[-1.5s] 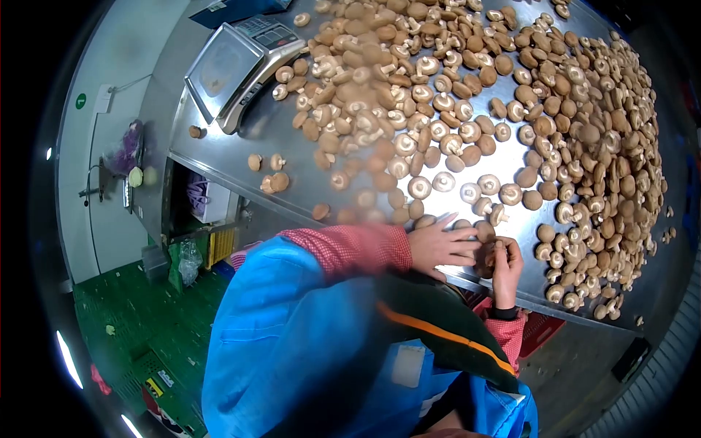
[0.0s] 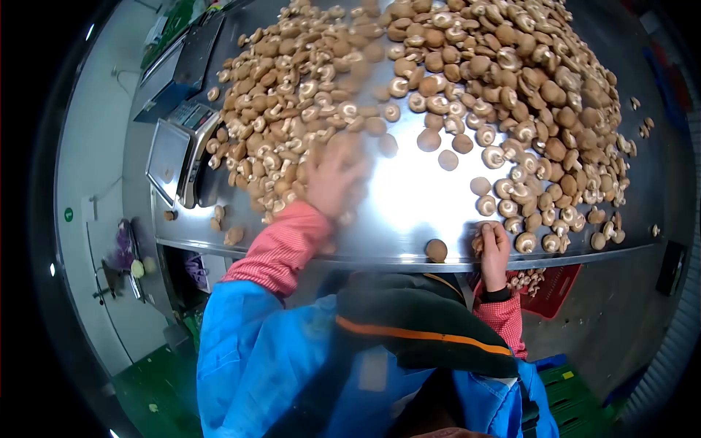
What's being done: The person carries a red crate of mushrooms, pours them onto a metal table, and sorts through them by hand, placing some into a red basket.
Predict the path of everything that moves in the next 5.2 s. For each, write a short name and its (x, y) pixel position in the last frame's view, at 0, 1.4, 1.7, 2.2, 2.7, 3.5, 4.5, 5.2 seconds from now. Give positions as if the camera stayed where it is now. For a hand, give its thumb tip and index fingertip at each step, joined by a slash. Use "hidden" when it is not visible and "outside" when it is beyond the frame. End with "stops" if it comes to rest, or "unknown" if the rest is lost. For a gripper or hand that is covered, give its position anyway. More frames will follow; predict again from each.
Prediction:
handful of brown mushrooms: (479, 243) (479, 227) (526, 215) (447, 181) hidden hidden (507, 248) (518, 251)
left hand: (358, 192)/(367, 155) (349, 110)/(338, 78) (502, 176)/(530, 143) (402, 176)/(415, 151) (486, 114)/(505, 81) (359, 155)/(366, 139) (455, 212)/(466, 181) (391, 128)/(389, 122)
right hand: (486, 224)/(479, 229) (484, 210)/(479, 209) (541, 180)/(555, 181) (447, 186)/(457, 166) (507, 114)/(522, 97) (458, 161)/(467, 145) (513, 237)/(502, 231) (512, 244)/(517, 238)

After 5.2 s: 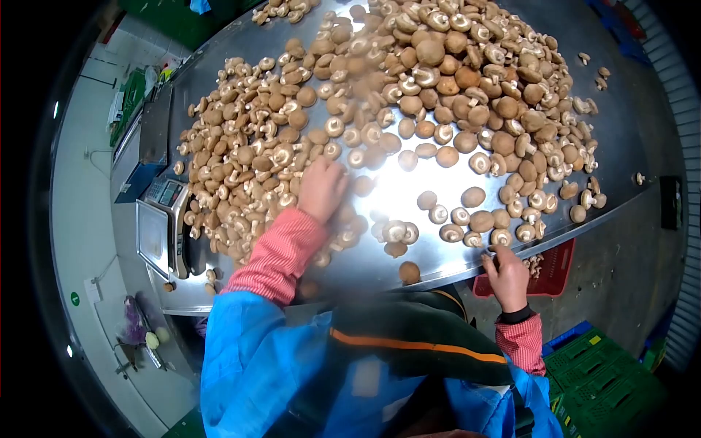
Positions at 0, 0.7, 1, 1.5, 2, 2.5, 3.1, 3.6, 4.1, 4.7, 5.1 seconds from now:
pair of brown mushrooms: (582, 207) (582, 207) (582, 207) (582, 207) (582, 207) (589, 174) (598, 194) hidden hidden hidden hidden
small bunch of shiitake mushrooms: hidden hidden hidden hidden hidden hidden hidden hidden hidden (530, 150) (545, 176)
left hand: (345, 178)/(341, 172) (440, 91)/(449, 78) (445, 77)/(445, 65) (505, 197)/(517, 170) (444, 203)/(455, 182) (478, 168)/(492, 142) (512, 135)/(526, 116) (440, 180)/(441, 165) (427, 191)/(438, 156) (377, 209)/(377, 196) (484, 138)/(498, 119)
right hand: (487, 257)/(491, 250) (563, 262)/(574, 263) (534, 239)/(539, 238) (540, 232)/(533, 228) (556, 162)/(566, 156) (595, 173)/(615, 174) (599, 190)/(602, 190) (570, 149)/(587, 138) (469, 196)/(482, 165) (536, 146)/(529, 140) (503, 153)/(511, 148)

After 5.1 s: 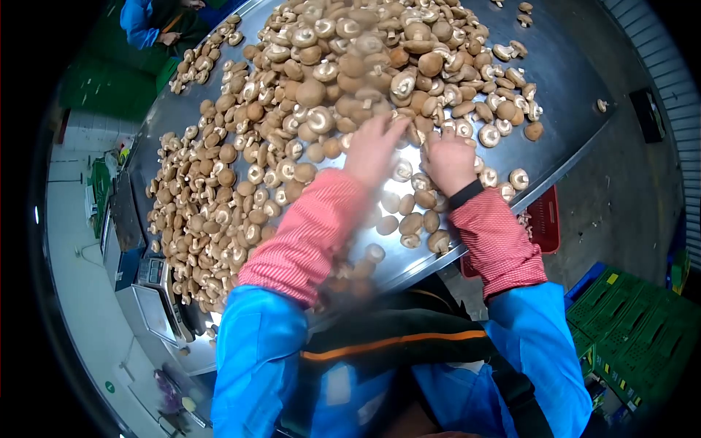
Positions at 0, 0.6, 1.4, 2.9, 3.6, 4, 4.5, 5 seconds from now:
small bunch of shiitake mushrooms: (478, 164) (514, 196) hidden hidden hidden hidden hidden hidden
handful of shiitake mushrooms: hidden hidden hidden (364, 246) (448, 279) (527, 266) hidden hidden
left hand: (399, 149)/(406, 124) (446, 193)/(445, 166) (361, 269)/(364, 234) (309, 208)/(298, 187) (438, 254)/(438, 232) (433, 219)/(422, 178) (325, 223)/(314, 191) (245, 254)/(237, 247)
right hand: (431, 152)/(439, 143) (499, 205)/(508, 181) (419, 194)/(421, 172) (364, 240)/(368, 229) (446, 267)/(441, 232) (543, 252)/(559, 243) (383, 157)/(388, 117) (307, 216)/(293, 193)

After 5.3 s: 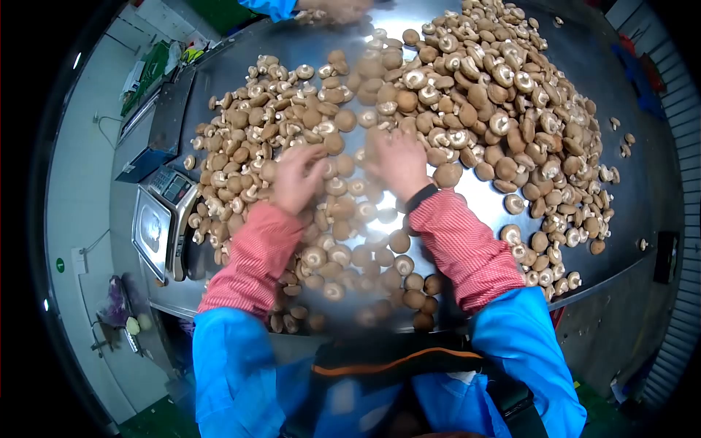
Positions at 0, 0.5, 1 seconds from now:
handful of white-stemmed mushrooms: hidden (412, 189) (418, 210)
left hand: (324, 164)/(320, 149) (393, 129)/(379, 119) (392, 132)/(389, 116)
right hand: (373, 157)/(380, 135) (427, 169)/(410, 170) (424, 185)/(400, 189)

